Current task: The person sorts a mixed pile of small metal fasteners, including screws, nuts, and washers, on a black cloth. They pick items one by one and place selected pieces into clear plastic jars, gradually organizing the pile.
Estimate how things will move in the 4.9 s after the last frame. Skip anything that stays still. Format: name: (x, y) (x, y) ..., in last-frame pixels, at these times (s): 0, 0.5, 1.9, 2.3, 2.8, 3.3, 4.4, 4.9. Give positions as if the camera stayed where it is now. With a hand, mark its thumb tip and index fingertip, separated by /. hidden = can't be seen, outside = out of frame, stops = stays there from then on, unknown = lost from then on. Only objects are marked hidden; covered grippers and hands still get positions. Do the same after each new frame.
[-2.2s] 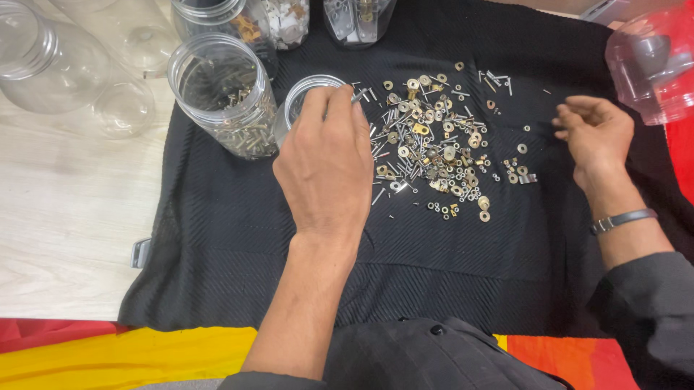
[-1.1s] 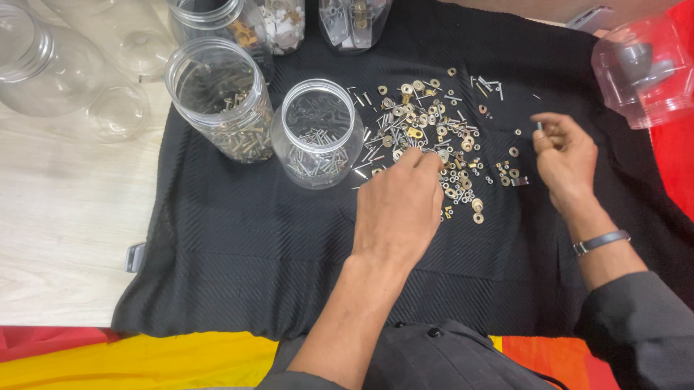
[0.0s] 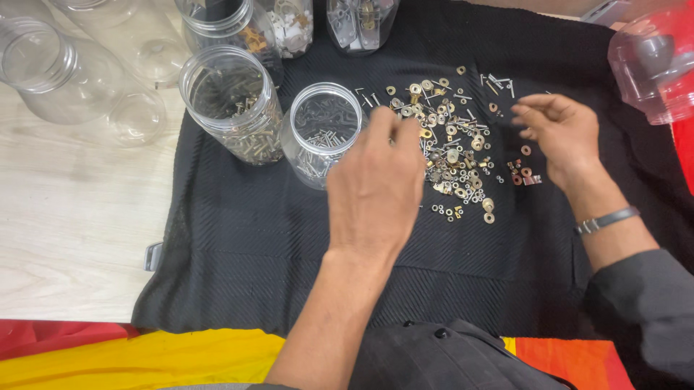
left hand: (413, 149)/(407, 132) (346, 108)/(334, 96) (444, 208)/(448, 194) (443, 167)/(434, 171) (341, 110)/(333, 114) (341, 109)/(335, 110) (442, 190)/(439, 187) (342, 107)/(334, 97)
right hand: (521, 111)/(520, 104) (541, 99)/(547, 91) (466, 197)/(457, 196) (493, 137)/(485, 132) (511, 98)/(517, 95) (522, 101)/(524, 100) (478, 177)/(466, 168) (512, 92)/(514, 77)

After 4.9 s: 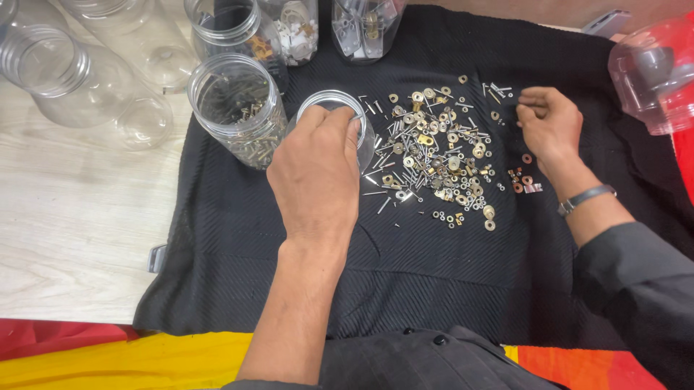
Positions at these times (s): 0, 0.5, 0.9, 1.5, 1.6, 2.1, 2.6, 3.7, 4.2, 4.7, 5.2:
silver screw: (498, 90) (501, 100) (517, 93) (461, 179) (448, 199) hidden hidden hidden hidden hidden hidden
silver screw: hidden hidden (494, 95) (494, 95) (494, 95) (499, 94) (498, 95) (431, 209) hidden hidden hidden
left hand: (355, 122)/(347, 111) (356, 122)/(343, 111) (382, 119)/(369, 100) (440, 214)/(441, 203) (438, 207)/(438, 196) (400, 140)/(388, 141) (351, 128)/(329, 122) (419, 218)/(420, 216) (396, 148)/(388, 138) (346, 128)/(336, 118) (353, 111)/(352, 97)
right hand: (520, 107)/(522, 93) (504, 106)/(511, 100) (524, 99)/(520, 100) (460, 198)/(445, 214) (468, 185)/(448, 200) (509, 101)/(510, 99) (506, 104)/(510, 105) (446, 210)/(441, 207) (500, 110)/(503, 104) (497, 110)/(498, 108) (502, 107)/(502, 107)

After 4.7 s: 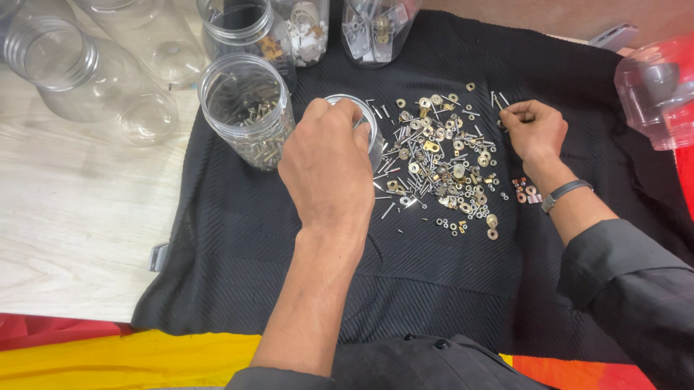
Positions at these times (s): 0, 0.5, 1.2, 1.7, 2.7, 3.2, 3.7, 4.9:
long silver screw: (504, 100) (506, 102) (468, 148) hidden hidden hidden hidden hidden
thick silver screw: (499, 103) (499, 103) (499, 103) (499, 103) (489, 101) (494, 97) (518, 111) hidden
left hand: (365, 128)/(355, 117) (377, 112)/(376, 97) (463, 191)/(458, 171) (443, 203)/(443, 197) (353, 119)/(336, 116) (372, 110)/(358, 107) (437, 147)/(427, 141) (347, 119)/(336, 111)
right hand: (504, 116)/(505, 113) (510, 112)/(509, 113) (475, 156)/(470, 147) (460, 194)/(448, 195) (495, 109)/(497, 105) (504, 105)/(504, 107) (527, 120)/(526, 113) (485, 115)/(494, 108)

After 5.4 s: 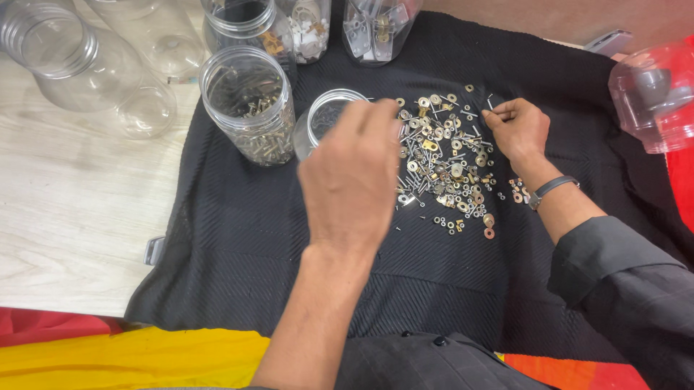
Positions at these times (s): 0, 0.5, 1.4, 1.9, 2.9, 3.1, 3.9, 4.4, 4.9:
thin silver screw: (490, 104) (504, 100) hidden hidden hidden hidden hidden hidden hidden
short silver screw: hidden hidden hidden hidden (501, 139) (486, 170) (470, 187) hidden hidden
slim metal screw: hidden hidden hidden hidden hidden hidden hidden (487, 140) (499, 148)
left hand: (401, 129)/(391, 108) (469, 182)/(464, 169) (443, 206)/(444, 197) (384, 102)/(382, 94) (396, 125)/(390, 99) (448, 175)/(450, 149) (446, 191)/(451, 179) (357, 117)/(356, 108) (404, 153)/(407, 129)
right hand: (488, 113)/(497, 115) (504, 108)/(503, 112) (456, 206)/(450, 201) (491, 132)/(495, 124) (505, 138)/(504, 135) (493, 174)/(492, 165) (480, 187)/(474, 181) (491, 146)/(490, 133) (501, 148)/(503, 145)

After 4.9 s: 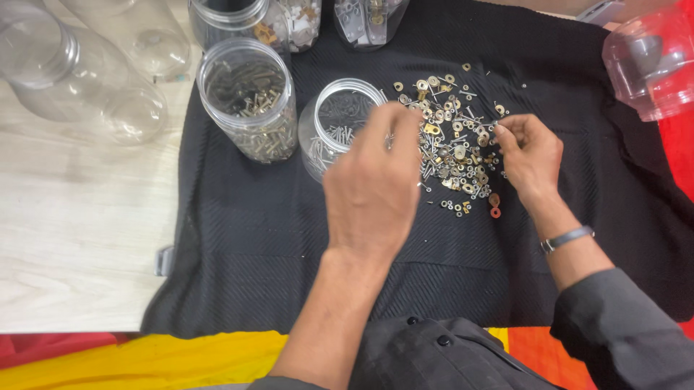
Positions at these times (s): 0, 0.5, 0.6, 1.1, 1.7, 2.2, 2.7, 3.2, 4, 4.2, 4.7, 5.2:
small metal screw: hidden hidden hidden hidden (459, 121) (464, 116) hidden hidden (363, 99) hidden hidden hidden
left hand: (412, 141)/(413, 117) (417, 217)/(426, 190) (416, 219)/(424, 200) (428, 203)/(426, 188) (346, 134)/(340, 120) (394, 143)/(378, 123) (443, 208)/(446, 183) (439, 209)/(444, 187) (398, 97)/(397, 91) (372, 87)/(366, 82) (354, 111)/(348, 112) (395, 171)/(393, 164)
right hand: (497, 128)/(500, 125) (441, 206)/(436, 200) (436, 212)/(430, 206) (462, 169)/(456, 166) (465, 123)/(469, 119) (470, 120)/(473, 119) (474, 171)/(471, 164) (449, 198)/(444, 190) (499, 129)/(497, 116) (491, 133)/(490, 124) (487, 139)/(488, 134) (475, 136)/(481, 125)

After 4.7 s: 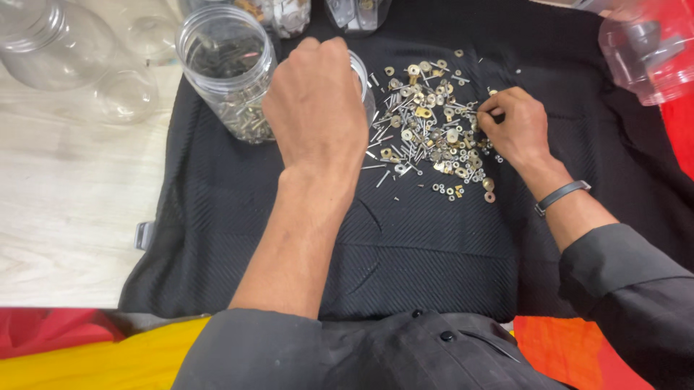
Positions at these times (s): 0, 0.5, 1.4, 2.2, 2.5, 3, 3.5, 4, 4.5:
left hand: (341, 65)/(335, 67) (382, 126)/(380, 117) (415, 174)/(420, 164) (480, 179)/(484, 165) (488, 140)/(491, 124) (325, 63)/(320, 61) (422, 111)/(424, 102) (438, 150)/(443, 130) (451, 163)/(457, 154)
right hand: (482, 115)/(483, 110) (469, 114)/(476, 102) (500, 126)/(498, 118) (495, 178)/(495, 160) (532, 150)/(524, 141) (523, 127)/(521, 119) (499, 97)/(503, 92) (477, 120)/(475, 113) (453, 161)/(443, 136)

